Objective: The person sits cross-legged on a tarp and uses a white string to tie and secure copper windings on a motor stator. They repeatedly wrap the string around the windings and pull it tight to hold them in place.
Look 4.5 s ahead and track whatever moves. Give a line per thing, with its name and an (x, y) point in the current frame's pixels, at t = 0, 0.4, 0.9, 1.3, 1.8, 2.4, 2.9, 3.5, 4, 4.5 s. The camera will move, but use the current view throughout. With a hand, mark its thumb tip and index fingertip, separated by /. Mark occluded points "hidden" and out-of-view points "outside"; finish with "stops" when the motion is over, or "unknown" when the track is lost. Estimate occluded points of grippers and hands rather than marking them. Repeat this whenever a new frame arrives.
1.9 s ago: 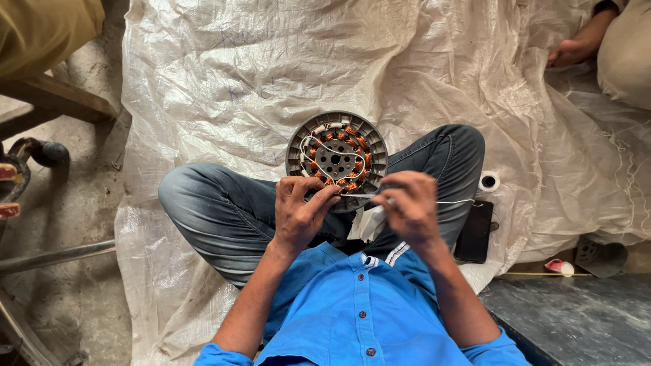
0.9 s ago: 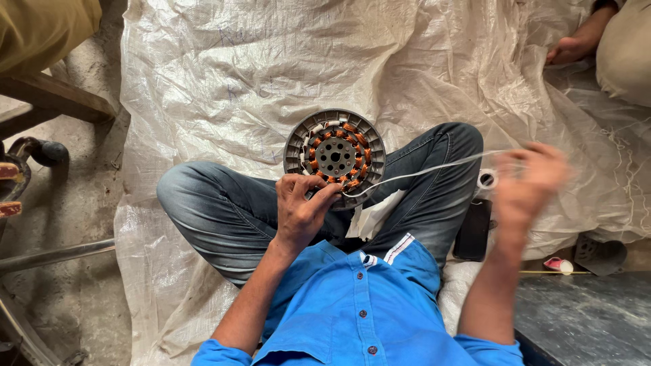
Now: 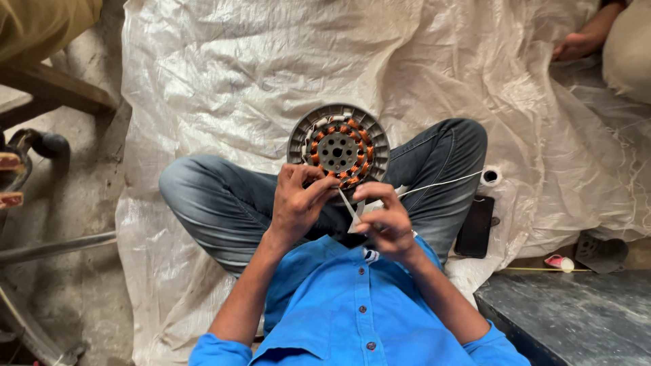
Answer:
white string: (402, 194) (390, 205) (406, 177) (393, 166) (402, 173) (368, 213) (375, 240) (346, 239) (243, 196) (242, 190)
left hand: (335, 195)/(335, 183) (331, 193)/(330, 182) (331, 195)/(330, 182) (332, 193)/(328, 181) (338, 197)/(333, 188) (352, 247)/(348, 235) (302, 285)/(303, 285) (297, 253)/(302, 259) (337, 246)/(331, 213) (338, 259)/(338, 252)
right hand: (350, 236)/(354, 226) (343, 236)/(345, 235) (362, 161)/(358, 177) (319, 144)/(329, 157) (349, 204)/(360, 200) (400, 227)/(405, 219) (474, 179)/(478, 181) (396, 230)/(402, 220) (359, 238)/(364, 229) (386, 198)/(388, 188)

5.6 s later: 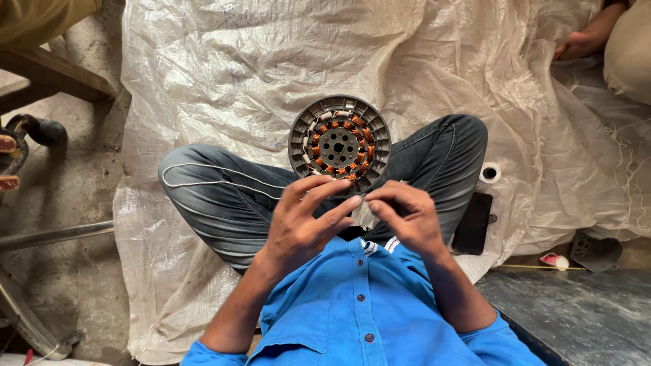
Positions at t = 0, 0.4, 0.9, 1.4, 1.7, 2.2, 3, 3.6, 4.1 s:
white string: (229, 177) (229, 176) (230, 176) (226, 175) (225, 177) (218, 173) (220, 176) (248, 182) (306, 201)
left hand: (347, 220)/(350, 200) (342, 205)/(338, 196) (332, 196)/(324, 190) (338, 199)/(332, 193) (337, 199)/(331, 194) (313, 181)/(308, 176) (327, 197)/(337, 188) (351, 227)/(351, 221) (367, 255)/(373, 246)
right hand: (373, 206)/(370, 200) (358, 210)/(359, 199) (363, 188)/(369, 184) (356, 169)/(359, 166) (351, 168)/(354, 164) (339, 164)/(340, 158) (341, 161)/(343, 153) (363, 220)/(359, 209) (364, 254)/(356, 244)

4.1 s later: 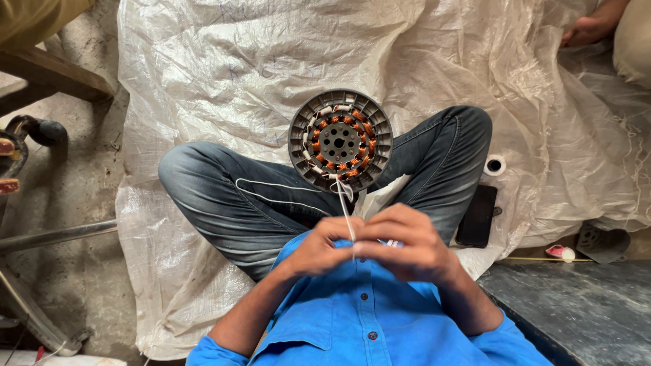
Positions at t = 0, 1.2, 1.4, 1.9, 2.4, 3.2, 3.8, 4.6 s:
white string: (305, 200) (458, 195) (409, 187) (389, 178) (392, 183) (400, 174) (391, 174) (384, 179)
left hand: (368, 254)/(374, 245) (330, 211)/(348, 209) (336, 214)/(353, 215) (344, 223)/(358, 222) (347, 210)/(367, 208) (347, 165)/(347, 155) (344, 185)/(342, 176) (341, 190)/(344, 173)
right hand: (365, 253)/(356, 243) (582, 182)/(580, 177) (505, 159)/(517, 156) (412, 179)/(414, 178) (375, 197)/(373, 189) (355, 194)/(359, 191) (351, 167)/(353, 164) (355, 181)/(372, 153)

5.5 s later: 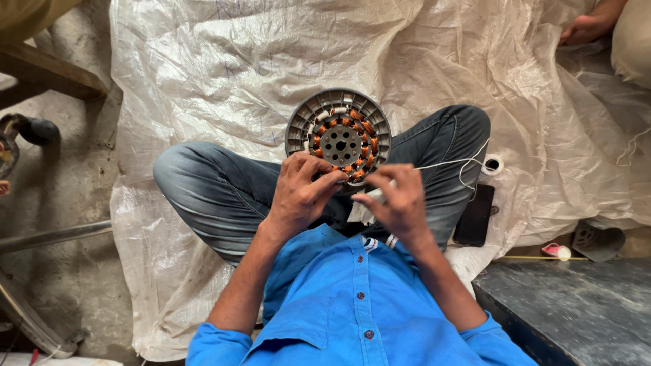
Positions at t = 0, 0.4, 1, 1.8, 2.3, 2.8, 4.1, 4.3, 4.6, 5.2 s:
white string: (419, 169) (407, 200) (415, 186) (421, 162) (452, 193) (426, 205) (419, 204) (427, 197) (427, 190) (437, 201)
left hand: (338, 187)/(343, 174) (333, 188)/(336, 175) (336, 188)/(335, 177) (336, 188)/(333, 179) (363, 234)/(372, 218) (370, 249)/(378, 230) (365, 230)/(367, 223) (365, 235)/(364, 230) (345, 231)/(352, 236) (336, 208)/(341, 205)
right hand: (358, 194)/(369, 178) (347, 210)/(348, 204) (346, 199)/(350, 195) (343, 156)/(353, 154) (376, 226)/(384, 217) (481, 151)/(488, 154) (409, 216)/(415, 190) (361, 247)/(357, 215) (365, 235)/(363, 220) (365, 202)/(374, 199)

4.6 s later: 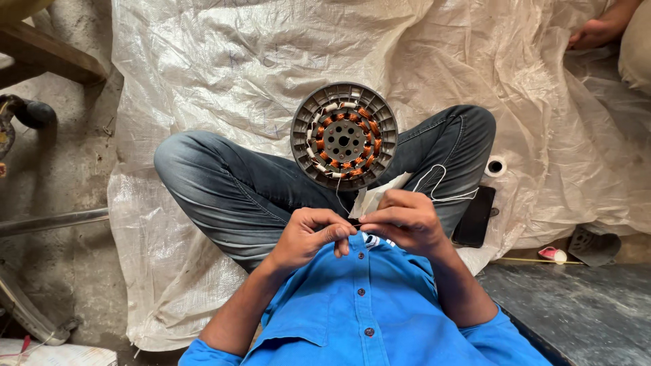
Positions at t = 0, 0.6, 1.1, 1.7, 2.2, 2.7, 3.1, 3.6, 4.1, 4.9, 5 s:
white string: (427, 188) (437, 199) (430, 196) (426, 196) (425, 196) (431, 196) (418, 200) (405, 201) (401, 203) (419, 195) (445, 224)
left hand: (343, 228)/(351, 232) (336, 204)/(340, 201) (346, 194)/(337, 197) (332, 191)/(324, 190) (340, 191)/(330, 184) (336, 198)/(332, 198) (349, 214)/(347, 213) (335, 204)/(338, 203) (345, 203)/(344, 200) (337, 190)/(337, 190) (336, 190)/(335, 189)
right hand: (364, 232)/(363, 216) (366, 199)/(375, 196) (363, 163)/(367, 165) (353, 153)/(356, 152) (341, 158)/(346, 157) (355, 180)/(360, 162) (363, 193)/(354, 195) (375, 206)/(375, 205) (387, 259)/(391, 253) (562, 219)/(558, 214) (586, 223)/(588, 214)

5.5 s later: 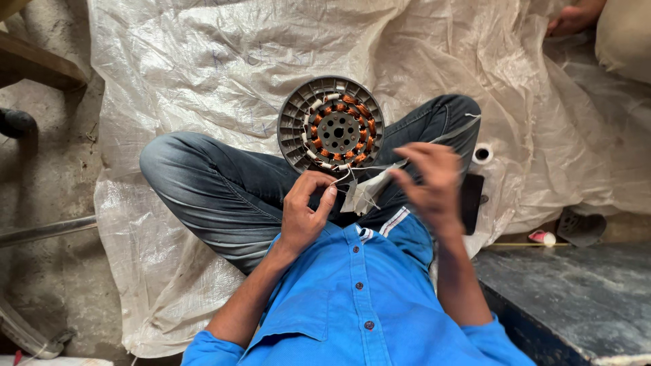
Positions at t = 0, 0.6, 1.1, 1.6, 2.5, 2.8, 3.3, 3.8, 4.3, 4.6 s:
white string: (392, 167) (460, 207) (402, 164) (390, 225) (368, 208) (377, 204) (387, 212) (381, 219) (380, 218) (385, 221)
left hand: (332, 189)/(331, 187) (329, 190)/(327, 189) (336, 197)/(333, 193) (337, 197)/(333, 190) (360, 222)/(360, 214) (342, 180)/(342, 167) (332, 173)/(330, 164) (323, 176)/(324, 168) (336, 200)/(343, 193) (356, 239)/(368, 232)
right hand: (395, 171)/(406, 153) (485, 187)/(489, 181) (375, 179)/(382, 163) (448, 269)/(431, 261) (353, 191)/(354, 183) (367, 207)/(367, 203) (385, 247)/(386, 249) (362, 260)/(368, 262) (362, 264)/(369, 262) (388, 179)/(389, 171)

